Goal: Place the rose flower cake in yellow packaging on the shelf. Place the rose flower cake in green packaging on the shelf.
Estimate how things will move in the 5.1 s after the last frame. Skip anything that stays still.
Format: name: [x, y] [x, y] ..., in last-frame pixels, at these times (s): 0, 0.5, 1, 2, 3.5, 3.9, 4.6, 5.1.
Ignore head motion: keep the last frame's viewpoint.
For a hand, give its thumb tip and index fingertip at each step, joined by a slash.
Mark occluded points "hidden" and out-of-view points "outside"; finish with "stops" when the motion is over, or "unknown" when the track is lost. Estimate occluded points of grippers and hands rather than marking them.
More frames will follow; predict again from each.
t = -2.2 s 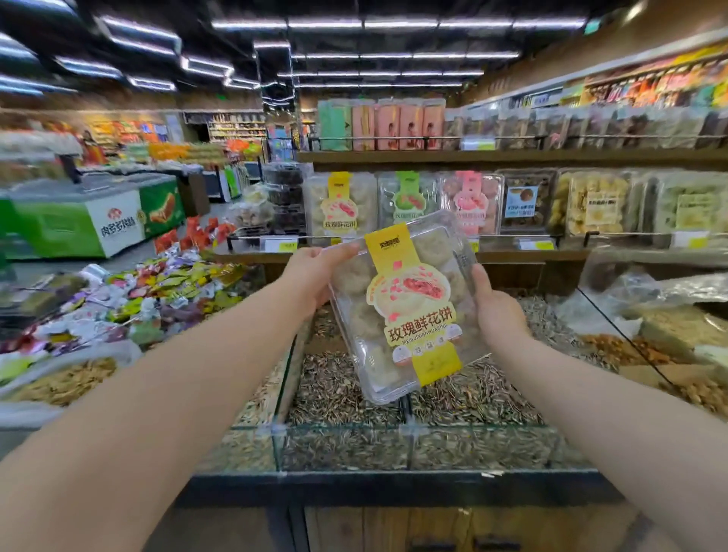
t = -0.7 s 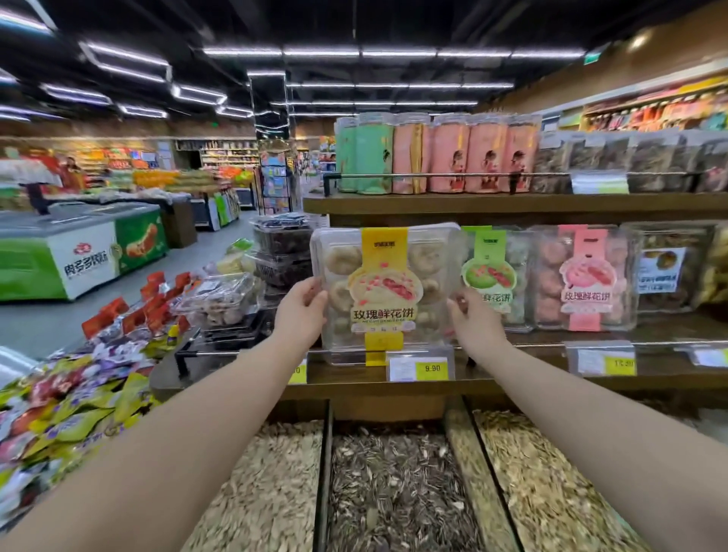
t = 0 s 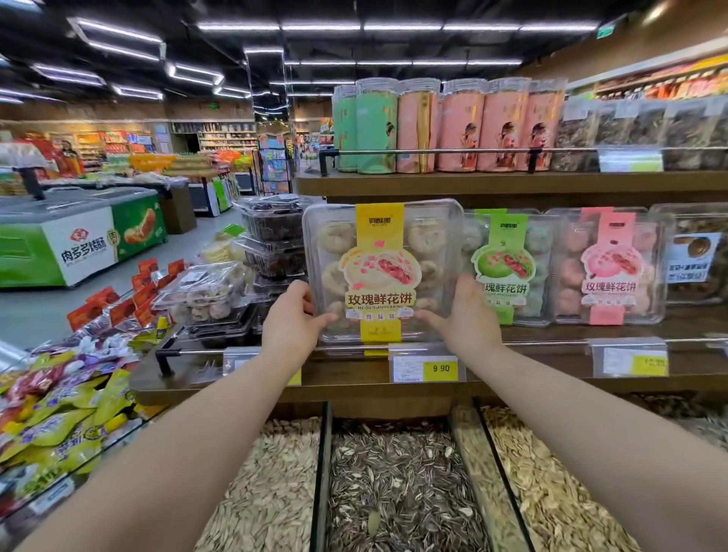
yellow-label rose cake box: [382, 273] [377, 296] [380, 300] hidden hidden hidden hidden [387, 300]
left hand: [336, 311]/[314, 304] [310, 278]/[312, 280] [313, 277]/[322, 301] unknown
right hand: [416, 309]/[454, 286] [431, 279]/[455, 264] [440, 279]/[452, 264] unknown

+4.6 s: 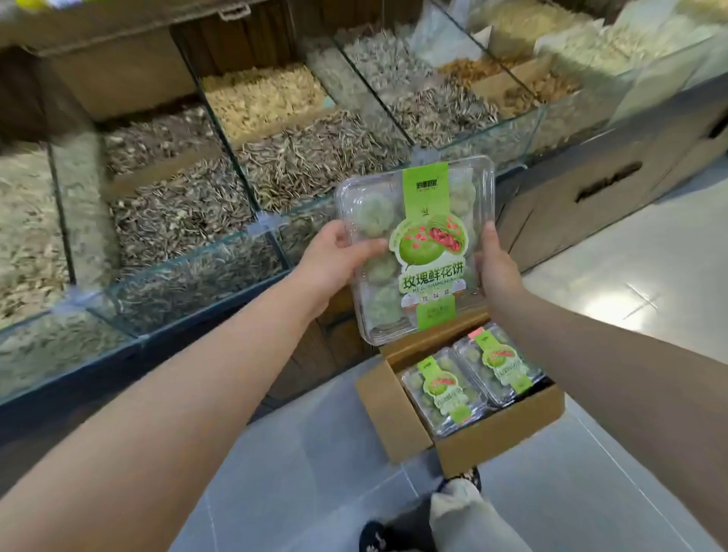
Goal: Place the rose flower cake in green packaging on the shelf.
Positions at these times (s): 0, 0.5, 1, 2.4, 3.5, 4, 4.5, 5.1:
green-label rose cake box: [423, 248] outside outside outside hidden hidden hidden hidden
green-label rose cake box: [500, 362] [500, 362] [500, 362] [500, 362] [500, 362] [500, 356] [493, 350] [494, 347]
left hand: [393, 241]/[374, 230] outside outside outside [489, 277]/[492, 270] [487, 369]/[488, 374] [486, 362]/[477, 374] [486, 355]/[479, 359]
right hand: [485, 217]/[459, 261] outside outside outside [537, 273]/[547, 277] [530, 362]/[535, 369] [529, 357]/[535, 368] [531, 355]/[533, 364]

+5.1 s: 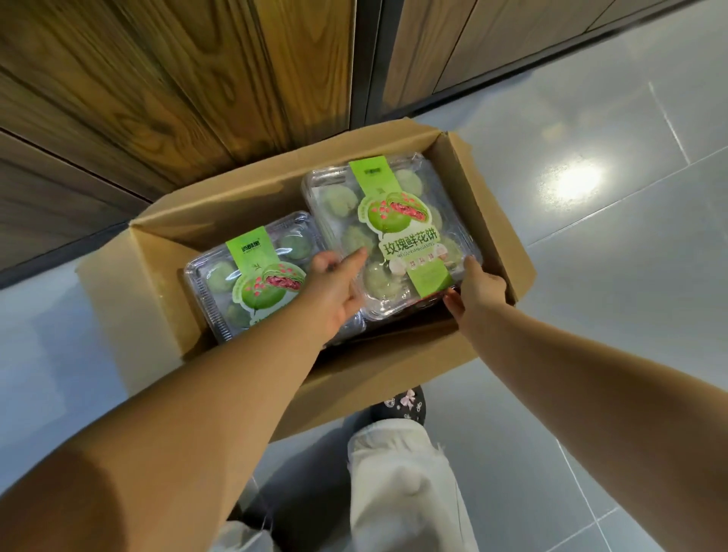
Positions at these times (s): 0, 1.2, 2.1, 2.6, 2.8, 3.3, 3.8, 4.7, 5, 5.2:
green-label rose cake box: [264, 285] [264, 285] hidden hidden hidden hidden hidden [271, 291] [283, 301] [283, 305]

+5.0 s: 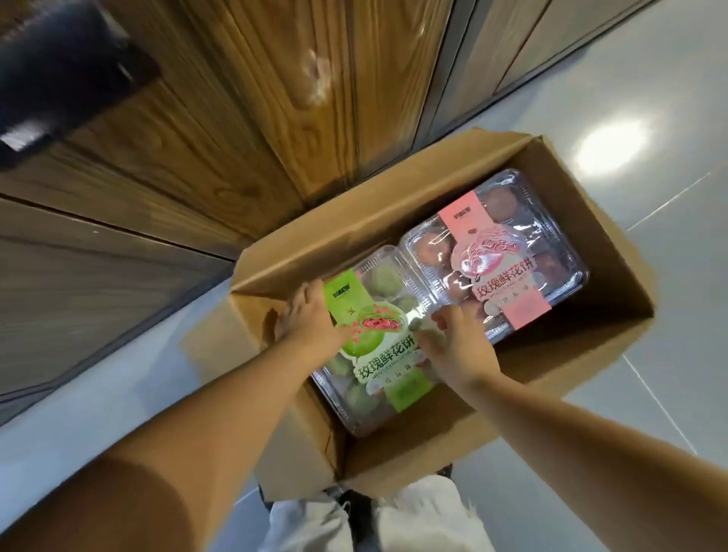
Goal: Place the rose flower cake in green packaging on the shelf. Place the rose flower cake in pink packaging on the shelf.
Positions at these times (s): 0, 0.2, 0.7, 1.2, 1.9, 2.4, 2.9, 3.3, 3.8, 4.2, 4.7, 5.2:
green-label rose cake box: [373, 339] [374, 343] [388, 375] outside hidden hidden hidden hidden hidden hidden hidden hidden
left hand: [355, 323]/[316, 276] [363, 320]/[322, 282] [363, 410]/[343, 368] unknown
right hand: [420, 328]/[433, 317] [421, 330]/[437, 323] [467, 372]/[448, 354] unknown

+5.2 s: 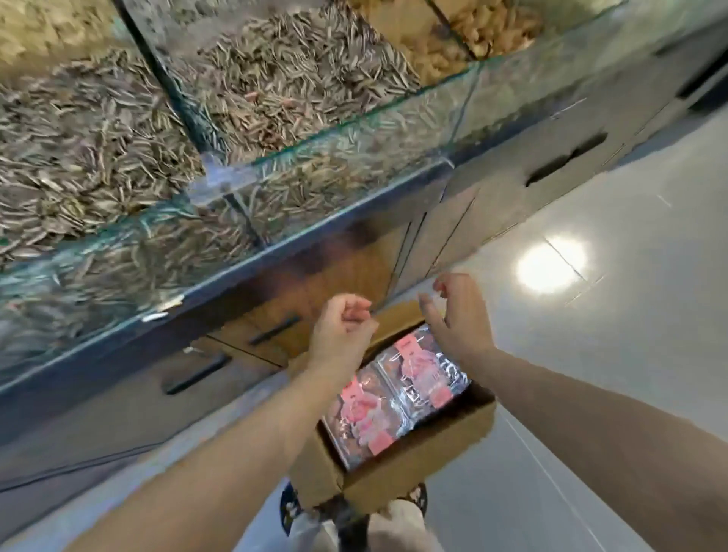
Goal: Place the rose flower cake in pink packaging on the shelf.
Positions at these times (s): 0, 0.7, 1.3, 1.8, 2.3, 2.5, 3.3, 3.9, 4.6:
pink-label rose cake box: [364, 418] [362, 416] [364, 426] [357, 445] hidden hidden hidden hidden outside
left hand: [372, 327]/[371, 308] [348, 407]/[334, 379] [359, 422]/[348, 412] [316, 444]/[308, 427] unknown
right hand: [425, 295]/[435, 293] [377, 421]/[376, 403] [387, 396]/[390, 404] [411, 393]/[400, 401] unknown

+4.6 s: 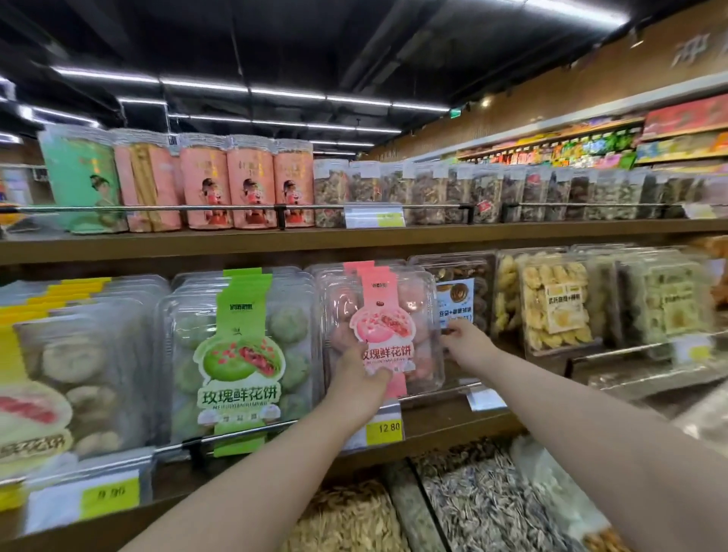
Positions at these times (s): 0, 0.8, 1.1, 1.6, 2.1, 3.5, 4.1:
pink-label rose cake box: [382, 332] [410, 367] stops
right hand: [435, 338]/[432, 342] outside unknown

